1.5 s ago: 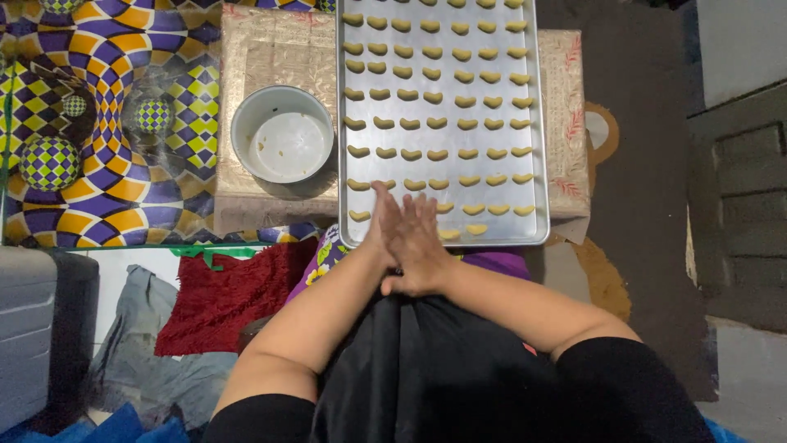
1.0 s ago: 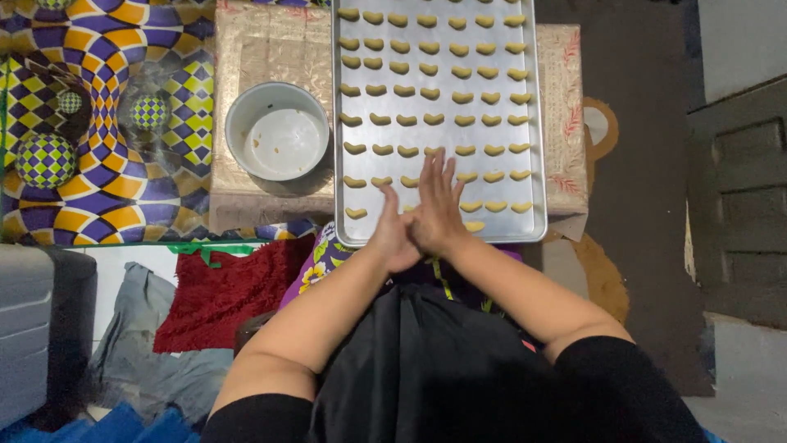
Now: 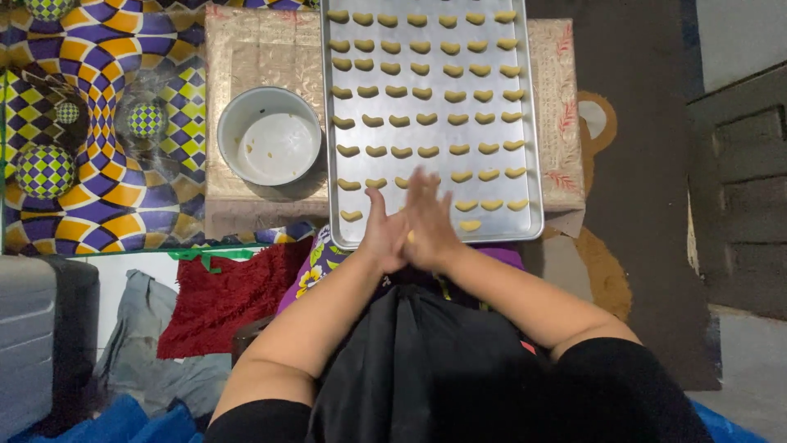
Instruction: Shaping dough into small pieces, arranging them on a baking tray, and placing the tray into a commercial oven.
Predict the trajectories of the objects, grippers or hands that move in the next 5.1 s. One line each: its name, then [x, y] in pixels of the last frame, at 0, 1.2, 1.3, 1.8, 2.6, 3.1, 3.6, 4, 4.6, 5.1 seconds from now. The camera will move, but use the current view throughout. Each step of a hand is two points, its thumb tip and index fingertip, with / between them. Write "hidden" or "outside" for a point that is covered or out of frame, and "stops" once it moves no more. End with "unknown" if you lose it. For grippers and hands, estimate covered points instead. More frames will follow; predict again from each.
small crescent dough piece: [411, 236] hidden hidden hidden [412, 223] [402, 220] [396, 217] [392, 215] [375, 213] [374, 214]
left hand: [364, 177]/[434, 189] [368, 203]/[418, 170] [373, 231]/[420, 168] [369, 187]/[420, 172] [356, 179]/[439, 175] [360, 186]/[411, 183] [381, 185]/[379, 180] [354, 188]/[348, 177] [352, 229]/[352, 214] [354, 224]/[352, 215]
right hand: [380, 253]/[412, 179] [398, 196]/[440, 147] [387, 216]/[423, 162] [395, 189]/[443, 145] [411, 205]/[441, 143] [402, 226]/[401, 215] [392, 232]/[389, 233] [398, 220]/[397, 214] [385, 221]/[381, 215] [380, 224]/[380, 215]

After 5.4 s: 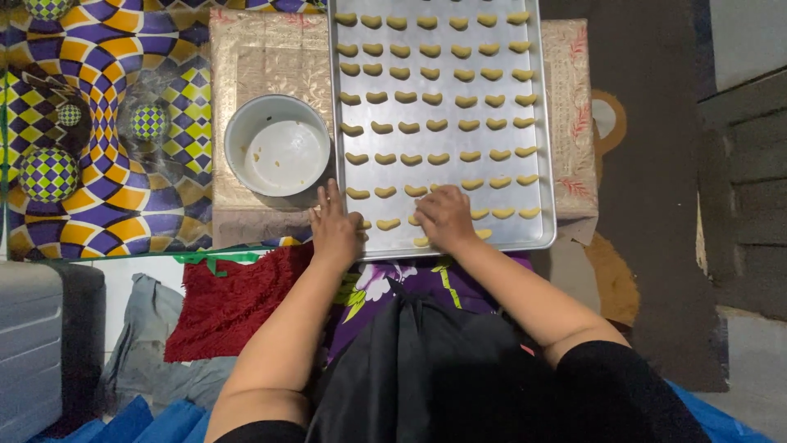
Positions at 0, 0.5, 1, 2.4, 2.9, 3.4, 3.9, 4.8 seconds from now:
small crescent dough piece: [389, 224] [389, 224] [389, 224] [389, 224] [402, 230] [403, 225] [401, 213] [366, 73]
left hand: [364, 239]/[360, 225] [363, 239]/[363, 225] [364, 240]/[363, 223] [342, 206]/[331, 200] [361, 220]/[354, 216] [367, 170]/[354, 168] [361, 144]/[355, 144] [300, 15]/[292, 8]
right hand: [414, 215]/[416, 207] [410, 199]/[409, 191] [451, 194]/[451, 186] [536, 167]/[538, 171] [544, 159]/[547, 172] [554, 132]/[549, 148] [557, 115]/[551, 127] outside

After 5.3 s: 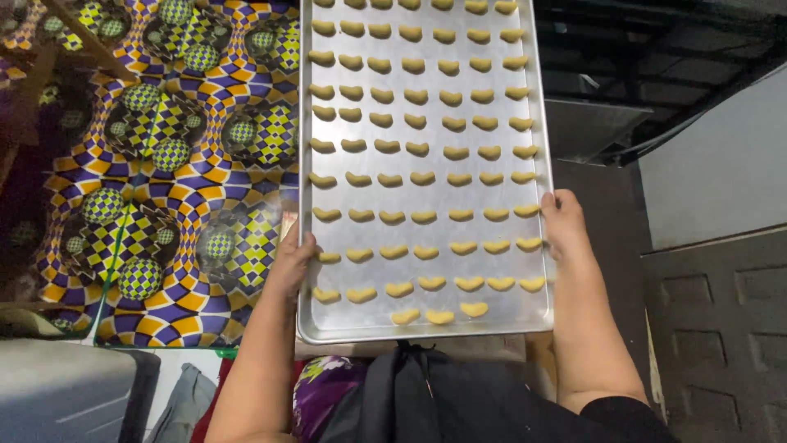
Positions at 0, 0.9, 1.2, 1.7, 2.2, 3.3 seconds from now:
large metal baking tray: [422, 153] [422, 153] [422, 153] [422, 153] [422, 153] [278, 84]
small crescent dough piece: [362, 295] [260, 265] [268, 259] [147, 228] [115, 232] [185, 162]
left hand: [313, 227]/[308, 207] [220, 180]/[234, 168] [235, 183]/[247, 169] [130, 148]/[152, 136] [107, 151]/[131, 135] [176, 112]/[191, 93]
right hand: [547, 193]/[544, 198] [475, 185]/[477, 189] [475, 191]/[481, 196] [384, 202]/[388, 205] [354, 209]/[363, 213] [370, 155]/[376, 160]

